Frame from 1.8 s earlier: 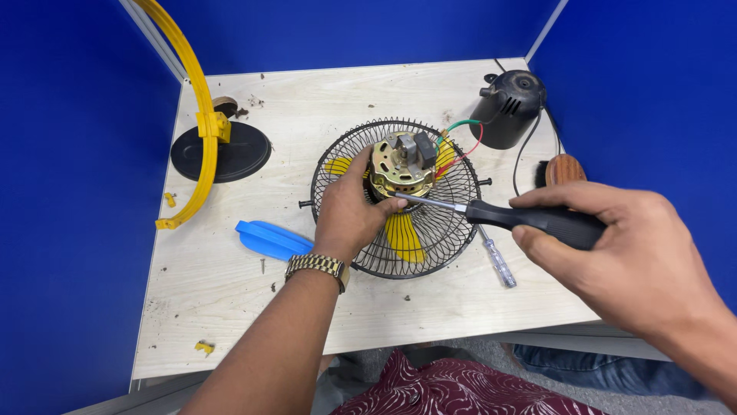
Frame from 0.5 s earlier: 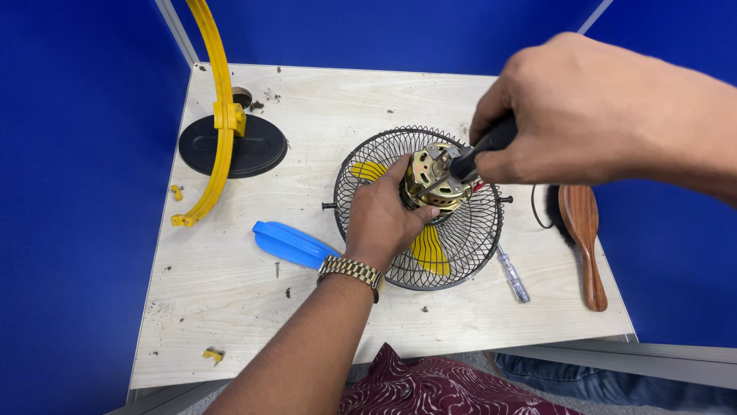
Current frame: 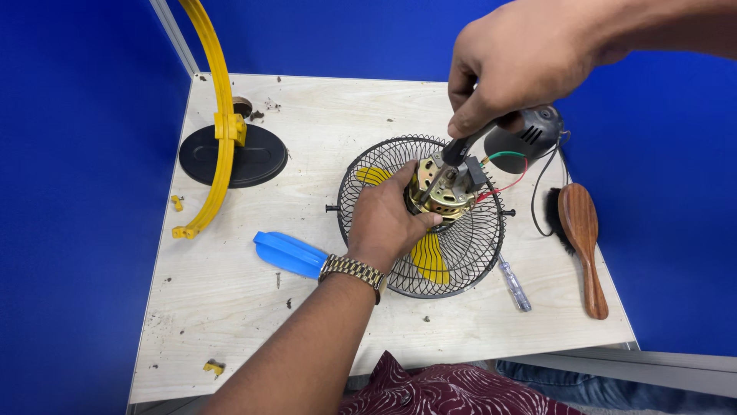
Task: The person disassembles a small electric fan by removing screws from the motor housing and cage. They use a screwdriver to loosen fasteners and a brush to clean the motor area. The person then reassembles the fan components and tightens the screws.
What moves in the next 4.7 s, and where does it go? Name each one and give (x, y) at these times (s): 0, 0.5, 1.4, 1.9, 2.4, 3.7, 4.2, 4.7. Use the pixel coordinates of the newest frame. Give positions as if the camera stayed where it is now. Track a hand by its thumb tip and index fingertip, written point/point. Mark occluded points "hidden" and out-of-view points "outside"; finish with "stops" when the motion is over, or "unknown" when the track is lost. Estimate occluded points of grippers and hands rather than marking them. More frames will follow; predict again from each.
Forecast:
black-handled screwdriver: (463, 142) (463, 146) (457, 138) (467, 141) (474, 143) (480, 141) (481, 139) (488, 141)
wire fan cage with motor and yellow blades: (421, 213) (423, 213) (424, 214) (425, 213) (437, 209) stops
left hand: (442, 223)/(411, 163) (442, 224)/(409, 164) (446, 224)/(414, 161) (447, 225)/(415, 161) (434, 210)/(422, 198) (431, 206)/(420, 202) (433, 208)/(420, 198) (437, 211)/(423, 201)
right hand: (459, 136)/(493, 127) (484, 157)/(481, 134) (461, 133)/(455, 90) (484, 128)/(459, 96) (470, 156)/(451, 102) (476, 135)/(456, 99) (489, 128)/(467, 89) (491, 120)/(457, 73)

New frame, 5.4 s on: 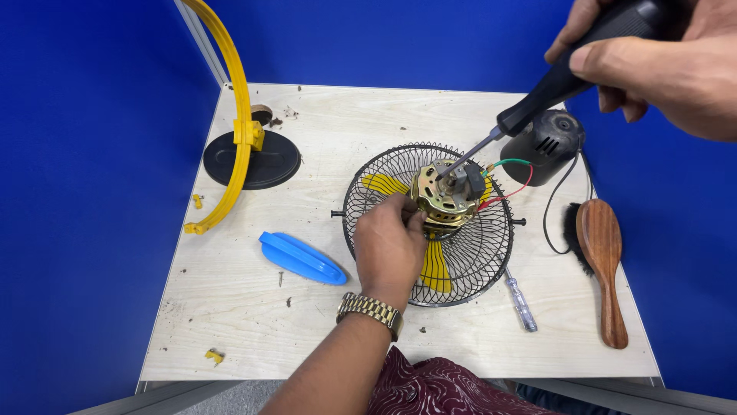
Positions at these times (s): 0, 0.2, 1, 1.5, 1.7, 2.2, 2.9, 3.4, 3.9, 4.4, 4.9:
black-handled screwdriver: (538, 101) (568, 126) (584, 168) (554, 161) (544, 152) (549, 90) (530, 88) (512, 99) (510, 104) (506, 110) (497, 112)
wire fan cage with motor and yellow blades: (430, 221) (432, 223) (439, 220) (441, 225) (440, 224) (434, 227) (427, 220) (422, 210) stops
left hand: (420, 214)/(413, 211) (419, 216)/(414, 220) (418, 218)/(397, 201) (466, 233)/(413, 186) (452, 233)/(410, 191) (419, 207)/(401, 184) (454, 211)/(422, 189) (459, 209)/(417, 179) stops
right hand: (580, 56)/(565, 55) (622, 77)/(612, 74) (640, 146)/(634, 130) (599, 154)/(588, 126) (596, 133)/(585, 112) (608, 53)/(590, 54) (575, 54)/(553, 51) (539, 59)/(517, 61) (530, 62)/(517, 57) (518, 67)/(507, 61) (499, 79)/(487, 67)

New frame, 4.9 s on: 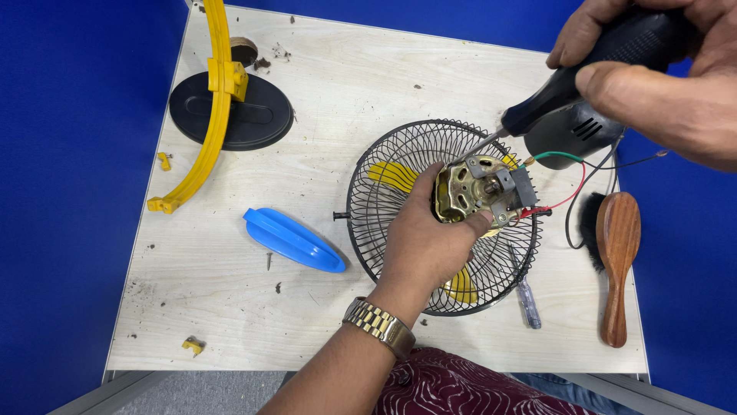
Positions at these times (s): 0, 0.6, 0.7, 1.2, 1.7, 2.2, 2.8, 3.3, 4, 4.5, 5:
black-handled screwdriver: (546, 99) (533, 105) (535, 104) (538, 98) (543, 95) (547, 96) (258, 176) stops
wire fan cage with motor and yellow blades: (444, 214) (444, 219) (445, 219) (444, 220) (444, 219) (446, 219) (446, 219) (447, 222) (449, 239) (448, 234) (444, 230)
left hand: (490, 216)/(436, 165) (491, 218)/(440, 169) (491, 219)/(442, 169) (491, 222)/(442, 166) (490, 221)/(441, 165) (491, 222)/(440, 164) (491, 220)/(450, 170) (302, 221)/(285, 207) (302, 257)/(288, 216) (306, 228)/(320, 174) (301, 209)/(306, 188)
right hand: (586, 74)/(572, 54) (547, 91)/(541, 60) (557, 84)/(553, 48) (570, 66)/(552, 41) (583, 62)/(559, 34) (582, 45)/(567, 19) (517, 126)/(529, 47) (541, 159)/(538, 119) (491, 226)/(485, 193) (488, 231)/(482, 195) (483, 229)/(477, 196)

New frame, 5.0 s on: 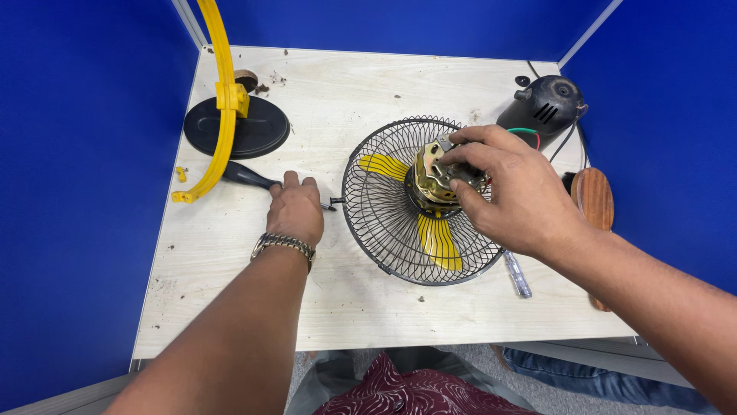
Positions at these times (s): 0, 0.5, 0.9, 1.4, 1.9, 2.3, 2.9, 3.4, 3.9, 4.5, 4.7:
black-handled screwdriver: (263, 183) (268, 178) (266, 179) (317, 155) (416, 132) (516, 111) (553, 103) (533, 95) (514, 96) (521, 95) (515, 101)
wire fan cage with motor and yellow blades: (427, 197) (427, 202) (432, 201) (434, 203) (450, 200) (450, 200) (441, 204) (445, 202) (445, 199) (454, 185) (451, 183)
left hand: (306, 208)/(309, 191) (313, 193)/(319, 188) (309, 183)/(314, 174) (339, 139)/(344, 118) (407, 36)/(410, 46) (412, 75)/(405, 87) (387, 119)/(370, 134) (373, 139)/(368, 165) (368, 146)/(363, 169) (414, 99)/(405, 96) (440, 94)/(437, 96)
right hand: (457, 187)/(449, 161) (456, 189)/(449, 165) (462, 188)/(454, 164) (463, 187)/(454, 162) (472, 146)/(475, 114) (520, 123)/(502, 108) (537, 132)/(536, 125) (520, 125)/(520, 117) (505, 124)/(506, 118) (509, 124)/(513, 115) (504, 135)/(507, 125)

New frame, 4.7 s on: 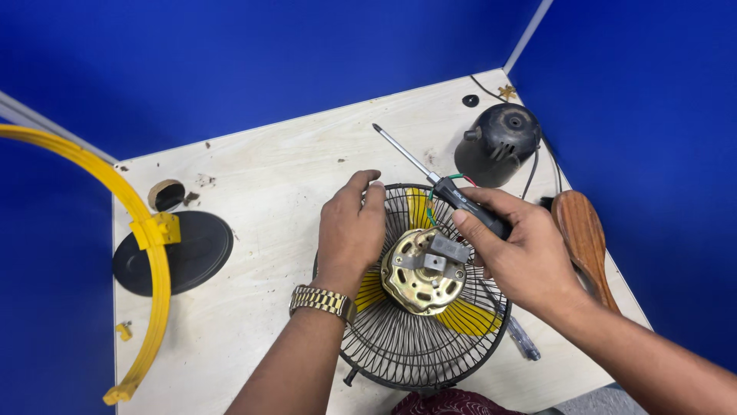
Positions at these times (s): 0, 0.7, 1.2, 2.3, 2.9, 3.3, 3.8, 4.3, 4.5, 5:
black-handled screwdriver: (456, 198) (452, 204) (472, 188) (661, 243) (654, 248) (638, 245) (633, 241) (620, 233) (618, 226) (599, 206)
wire fan cage with motor and yellow blades: (415, 284) (418, 282) (421, 282) (447, 281) (446, 282) (448, 276) (452, 277) (453, 275) (454, 274) (450, 266)
left hand: (375, 184)/(375, 176) (384, 196)/(379, 188) (366, 213)/(359, 194) (384, 218)/(353, 226) (385, 219)/(354, 231) (375, 224)/(350, 237) (368, 220)/(365, 211) (367, 222)/(365, 221) (369, 221)/(370, 225) (357, 245)/(352, 254)
right hand: (457, 221)/(458, 198) (451, 221)/(448, 209) (484, 213)/(483, 187) (698, 251)/(733, 229) (696, 259)/(723, 231) (671, 253)/(699, 231) (664, 250)/(686, 227) (644, 244)/(667, 222) (633, 235)/(656, 214) (632, 221)/(642, 200)

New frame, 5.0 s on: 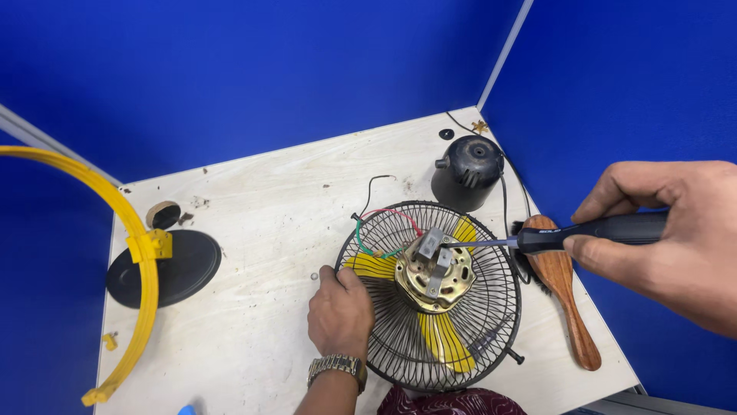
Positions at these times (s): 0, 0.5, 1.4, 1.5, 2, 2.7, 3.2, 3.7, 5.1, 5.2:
black-handled screwdriver: (553, 237) (520, 250) (530, 220) (529, 223) (536, 227) (552, 255) (538, 280) (525, 284) (529, 278) (504, 280)
wire fan cage with motor and yellow blades: (427, 293) (405, 303) (395, 304) (392, 302) (391, 302) (391, 308) (381, 307) (384, 305) (384, 309) (382, 312)
left hand: (340, 270)/(335, 279) (315, 309)/(313, 319) (347, 368)/(342, 366) (337, 369)/(314, 364) (438, 282)/(359, 267) (415, 315)/(370, 252) (384, 309)/(361, 249) (384, 308)/(364, 248) (423, 334)/(432, 289) (408, 322)/(431, 295)
right hand: (580, 251)/(587, 233) (544, 264)/(553, 246) (553, 218)/(569, 197) (553, 223)/(569, 202) (558, 230)/(576, 208) (570, 260)/(583, 242) (559, 283)/(558, 263) (543, 295)/(541, 269) (532, 287)/(537, 271) (514, 295)/(518, 273)

